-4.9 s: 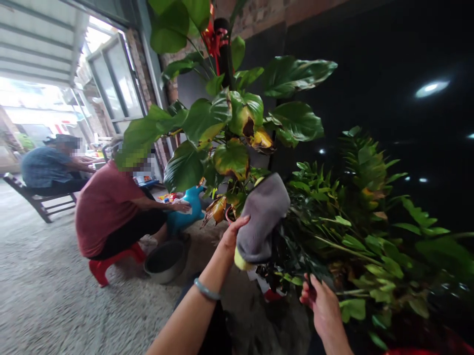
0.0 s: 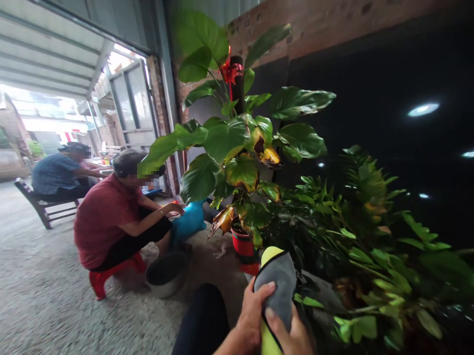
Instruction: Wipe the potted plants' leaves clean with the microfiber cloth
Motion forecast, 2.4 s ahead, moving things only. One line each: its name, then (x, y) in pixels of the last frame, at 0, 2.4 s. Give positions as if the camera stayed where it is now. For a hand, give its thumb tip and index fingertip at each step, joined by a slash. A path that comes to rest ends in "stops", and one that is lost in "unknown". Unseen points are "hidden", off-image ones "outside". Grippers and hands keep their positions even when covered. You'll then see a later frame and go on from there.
gray and yellow microfiber cloth: (276, 291) (277, 262)
left hand: (269, 280)/(267, 276) (264, 240)/(277, 246)

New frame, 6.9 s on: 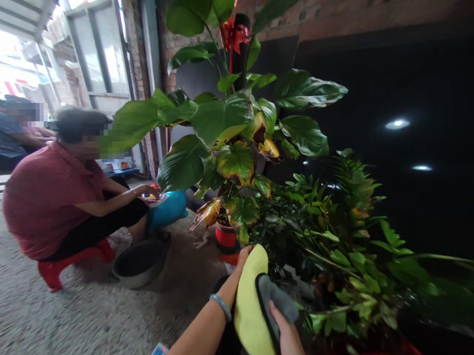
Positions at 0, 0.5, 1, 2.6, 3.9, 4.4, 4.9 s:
gray and yellow microfiber cloth: (259, 301) (291, 281) (334, 295) hidden (277, 299) (284, 311) (279, 304)
left hand: (261, 256)/(259, 250) (262, 259)/(261, 248) (264, 259)/(258, 246) (262, 264)/(261, 258) (275, 272)/(280, 286) (279, 284)/(284, 291) (278, 273)/(281, 279)
right hand: (269, 295)/(275, 291) (290, 274)/(285, 277) (315, 325)/(327, 300) unknown

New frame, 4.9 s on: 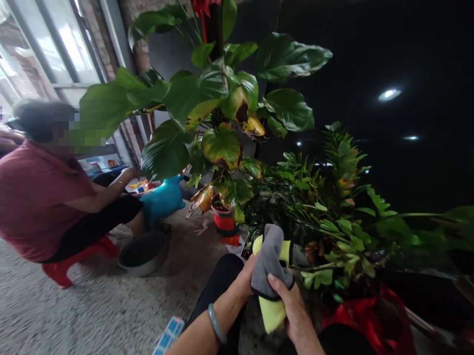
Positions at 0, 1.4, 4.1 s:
gray and yellow microfiber cloth: (271, 272) (300, 249) (316, 246)
left hand: (270, 247)/(273, 252) (259, 246)/(263, 236) (254, 240)/(252, 239)
right hand: (273, 275)/(274, 267) (303, 249)/(320, 246) (311, 248)/(337, 244)

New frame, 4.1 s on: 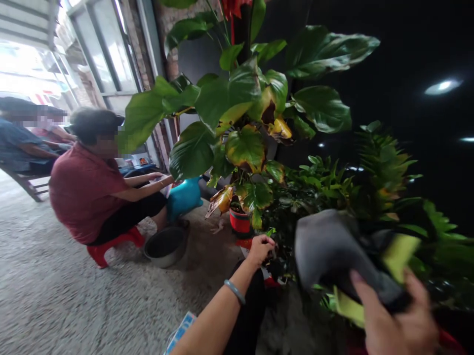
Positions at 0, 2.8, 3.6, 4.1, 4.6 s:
gray and yellow microfiber cloth: (350, 264) hidden (383, 245) (378, 244) (291, 271)

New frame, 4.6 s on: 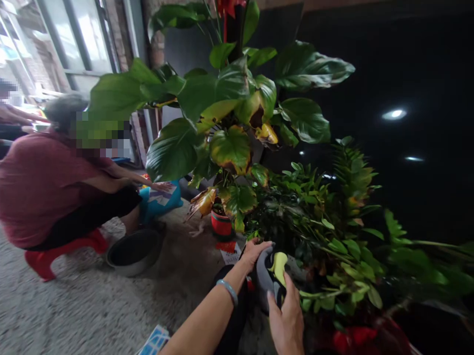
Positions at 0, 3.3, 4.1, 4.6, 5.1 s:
gray and yellow microfiber cloth: (272, 276) (268, 286) (322, 254) (310, 259) (326, 259)
right hand: (273, 291)/(281, 274) (281, 283)/(284, 276) (318, 253)/(331, 255) (316, 260)/(332, 257) (332, 261)/(352, 262)

